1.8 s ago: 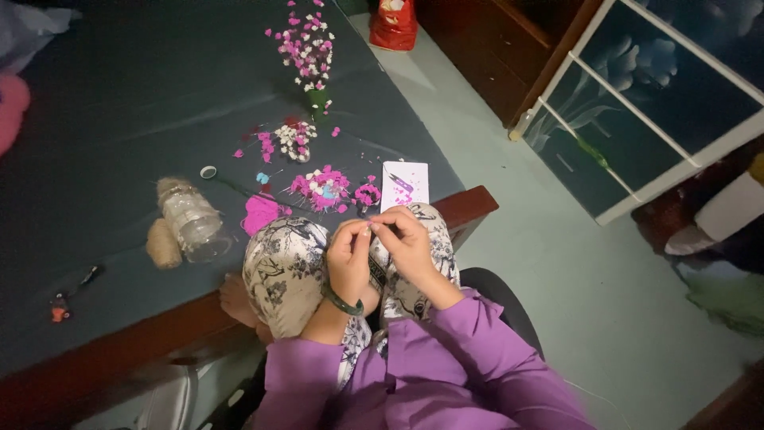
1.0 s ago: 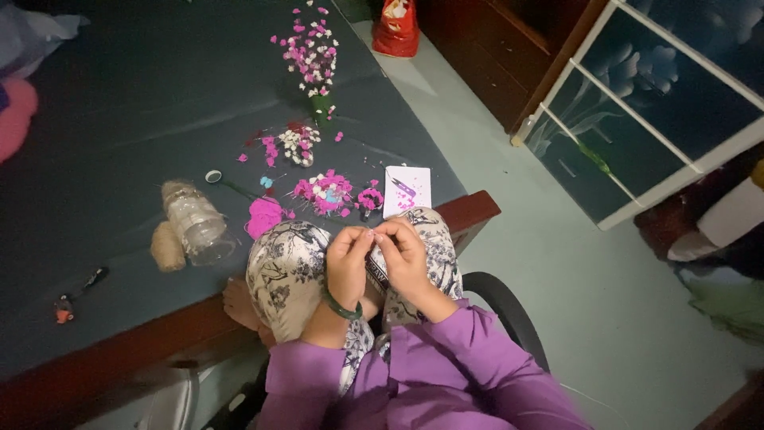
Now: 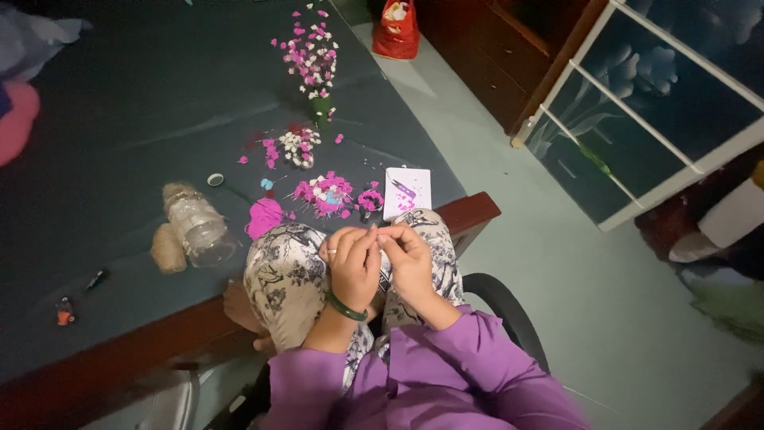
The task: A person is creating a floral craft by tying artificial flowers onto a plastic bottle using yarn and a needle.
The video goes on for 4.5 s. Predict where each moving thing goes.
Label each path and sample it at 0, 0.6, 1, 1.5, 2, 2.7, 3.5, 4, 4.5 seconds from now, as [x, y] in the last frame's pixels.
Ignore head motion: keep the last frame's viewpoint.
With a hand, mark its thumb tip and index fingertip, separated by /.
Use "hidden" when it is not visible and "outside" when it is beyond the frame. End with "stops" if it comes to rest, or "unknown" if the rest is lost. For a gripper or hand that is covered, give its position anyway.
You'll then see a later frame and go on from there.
small pink flower on thin wire stem: [377, 234] [371, 239] [372, 245] [374, 246] [377, 248] [373, 243] [377, 254] [377, 255] [383, 251]
green floral tape strip: [248, 197] [248, 197] [382, 241] [361, 230] [354, 231] [357, 235] [301, 227] [300, 229] [292, 233]
left hand: [374, 238]/[378, 227] [370, 239]/[373, 232] [369, 241]/[374, 237] [373, 251]/[374, 248] [379, 257]/[376, 245] [367, 246]/[369, 242] [374, 254]/[380, 251] [375, 260]/[375, 258] [382, 260]/[384, 246]
right hand: [376, 237]/[373, 235] [376, 240]/[373, 238] [377, 244]/[384, 238] [380, 249]/[374, 243] [387, 247]/[384, 244] [377, 250]/[372, 247] [381, 259]/[381, 250] [381, 260]/[378, 259] [388, 260]/[388, 262]

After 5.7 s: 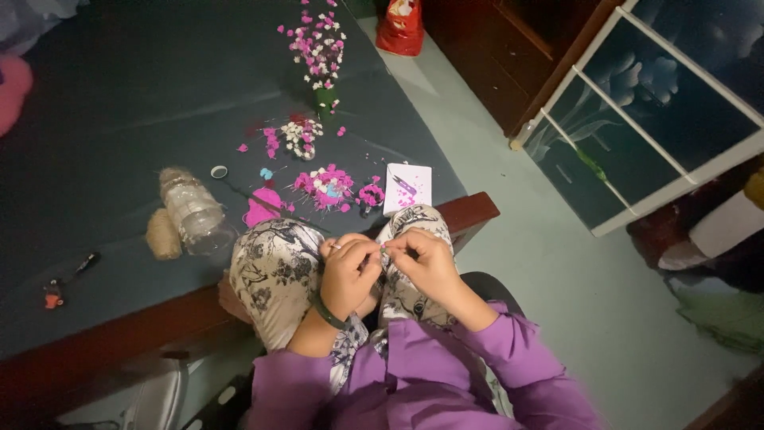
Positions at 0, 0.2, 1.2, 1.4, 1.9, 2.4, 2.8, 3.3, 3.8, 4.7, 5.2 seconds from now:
green floral tape strip: [301, 221] [300, 221] [291, 222] [291, 221] [288, 220] [286, 220] [285, 220] [282, 216] [281, 215] [281, 216] [273, 219]
left hand: [378, 255]/[381, 249] [379, 252]/[384, 246] [377, 249]/[374, 250] [378, 249]/[378, 247] [380, 256]/[376, 248] [378, 255]/[374, 255] [376, 258]/[377, 260] [367, 251]/[374, 251] [365, 245]/[376, 243] [372, 252]/[377, 251] [361, 247]/[375, 241]
right hand: [389, 252]/[389, 250] [389, 252]/[388, 250] [383, 254]/[381, 254] [383, 251]/[383, 252] [381, 253]/[380, 254] [382, 268]/[385, 262] [381, 269]/[389, 257] [376, 259]/[380, 249] [375, 246]/[382, 223] [377, 259]/[389, 256] [372, 251]/[381, 246]

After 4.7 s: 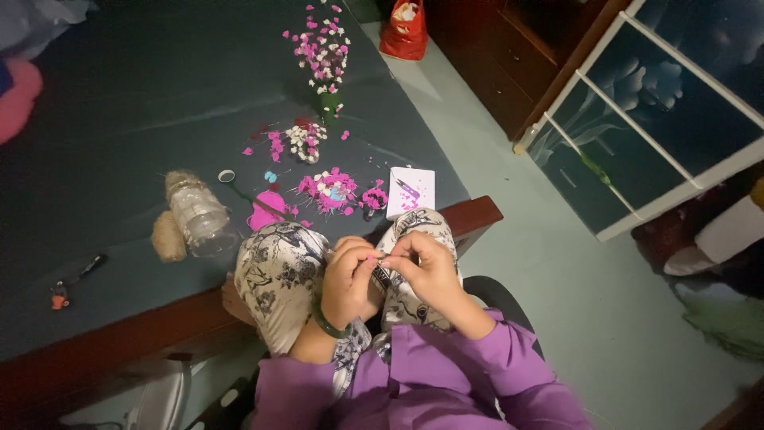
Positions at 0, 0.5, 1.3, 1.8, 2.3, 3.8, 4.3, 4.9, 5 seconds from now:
small pink flower on thin wire stem: [381, 259] [379, 250] [351, 246] [356, 250] [356, 252] [351, 253] [358, 254] [358, 260] [357, 260]
green floral tape strip: [286, 219] [278, 222] [264, 219] [271, 222] [270, 219] [283, 214] [276, 215] stops
left hand: [376, 255]/[381, 254] [365, 250]/[379, 244] [354, 252]/[357, 227] [354, 247]/[350, 265] [359, 248]/[345, 265] [347, 245]/[342, 251] [365, 252]/[348, 261] [351, 267]/[349, 267] [350, 268]/[347, 268]
right hand: [381, 263]/[392, 259] [375, 254]/[385, 250] [354, 253]/[350, 252] [358, 251]/[355, 251] [362, 264]/[359, 266] [359, 261]/[361, 256] [361, 260]/[359, 261] [363, 269]/[360, 272] [363, 270]/[360, 273]

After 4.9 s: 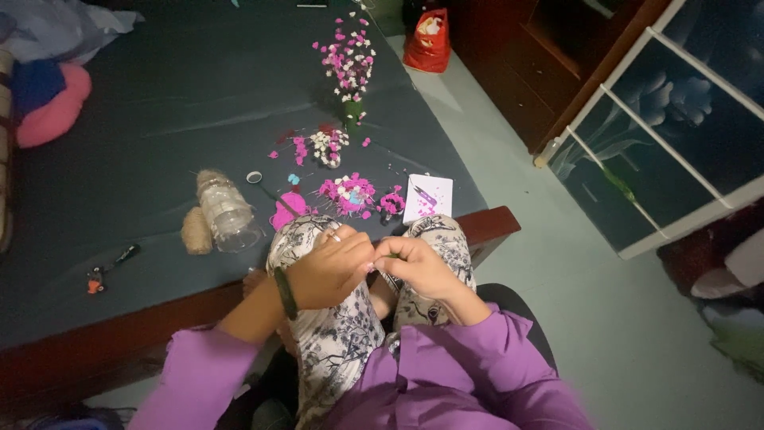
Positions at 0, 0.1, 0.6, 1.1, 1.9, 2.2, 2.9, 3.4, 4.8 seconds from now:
small pink flower on thin wire stem: [374, 257] [373, 257] [367, 253] [363, 255] [365, 254] [363, 261] [368, 248] [370, 245] [376, 241]
left hand: [367, 263]/[365, 263] [366, 264]/[363, 264] [362, 254]/[358, 254] [360, 256]/[351, 260] [362, 257]/[353, 262] [357, 265]/[351, 264] [376, 248]/[365, 250] [361, 244]/[366, 239] [381, 247]/[374, 242]
right hand: [378, 266]/[375, 269] [378, 267]/[376, 270] [373, 252]/[370, 253] [370, 264]/[371, 263] [368, 265]/[370, 268] [370, 272]/[370, 275] [376, 261]/[375, 262] [373, 258]/[372, 259] [374, 253]/[377, 253]

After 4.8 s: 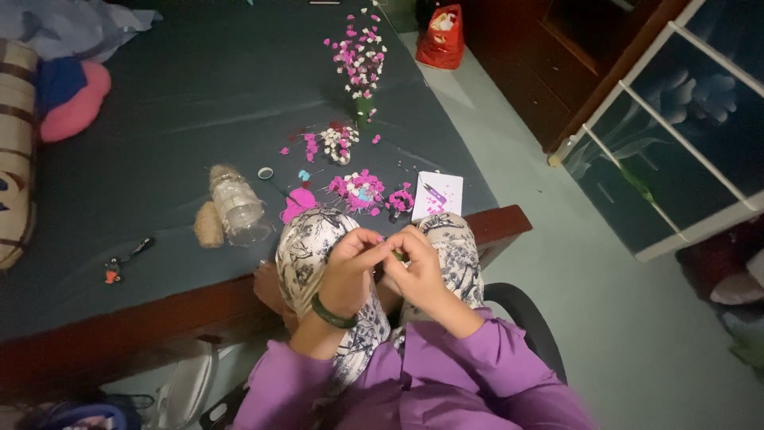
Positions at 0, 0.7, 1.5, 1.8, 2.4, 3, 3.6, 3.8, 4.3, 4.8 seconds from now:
small pink flower on thin wire stem: [383, 240] [385, 232] [384, 237] [389, 202] [347, 205] [349, 193] [364, 192] [361, 191] [353, 180] [349, 166]
purple thread snips: [436, 195] [436, 195] [436, 195] [436, 195] [441, 215] [445, 211] [385, 189] [379, 185] [380, 185] [385, 193]
green floral tape strip: [300, 205] [300, 208] [318, 204] [402, 213] [359, 216] [352, 222] [359, 227] [350, 228] hidden hidden
left hand: [389, 247]/[381, 241] [376, 239]/[383, 220] [386, 234]/[386, 235] [387, 207]/[385, 203] [350, 205]/[346, 203] [353, 192]/[349, 191] [368, 195]/[363, 191] [364, 195]/[361, 194] [340, 154]/[342, 172] [346, 163]/[344, 160]
right hand: [382, 252]/[384, 252] [383, 248]/[390, 251] [385, 243]/[389, 240] [393, 221]/[391, 204] [441, 219]/[441, 219] [444, 214]/[447, 215] [372, 196]/[366, 183] [362, 197]/[363, 191] [359, 190]/[361, 192] [367, 193]/[362, 185]

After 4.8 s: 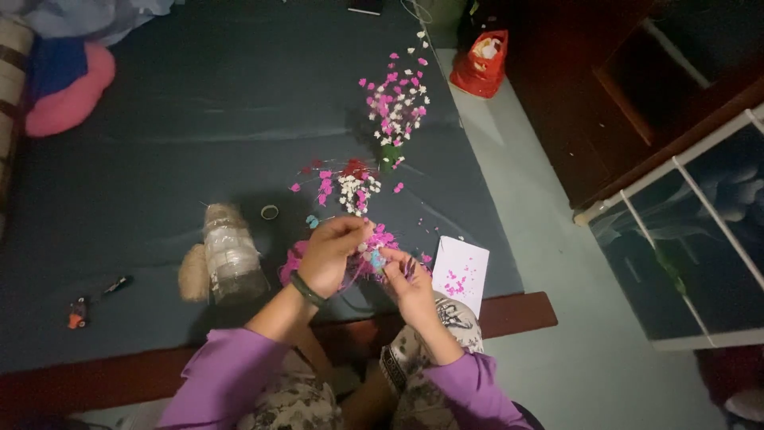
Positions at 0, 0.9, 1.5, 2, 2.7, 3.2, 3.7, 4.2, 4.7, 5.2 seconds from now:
small pink flower on thin wire stem: [372, 232] [378, 239] [381, 237] [386, 291] [393, 285] hidden hidden hidden hidden hidden
purple thread snips: [409, 268] [373, 274] [377, 273] [412, 299] [424, 290] [473, 255] [438, 224] [444, 220] [442, 230] [447, 222]
left hand: [370, 232]/[367, 227] [364, 234]/[360, 229] [369, 236]/[368, 233] [383, 286]/[387, 284] [392, 280]/[397, 296] [320, 284]/[323, 288] [184, 363]/[196, 354] [179, 370]/[193, 365] [183, 367]/[196, 362] [179, 375]/[194, 372]
right hand: [388, 263]/[383, 251] [382, 248]/[367, 277] [385, 249]/[374, 278] [383, 300]/[387, 275] [395, 288]/[397, 270] [447, 254]/[451, 256] [431, 237]/[441, 219] [438, 229]/[450, 215] [436, 236]/[433, 231] [433, 235]/[435, 227]

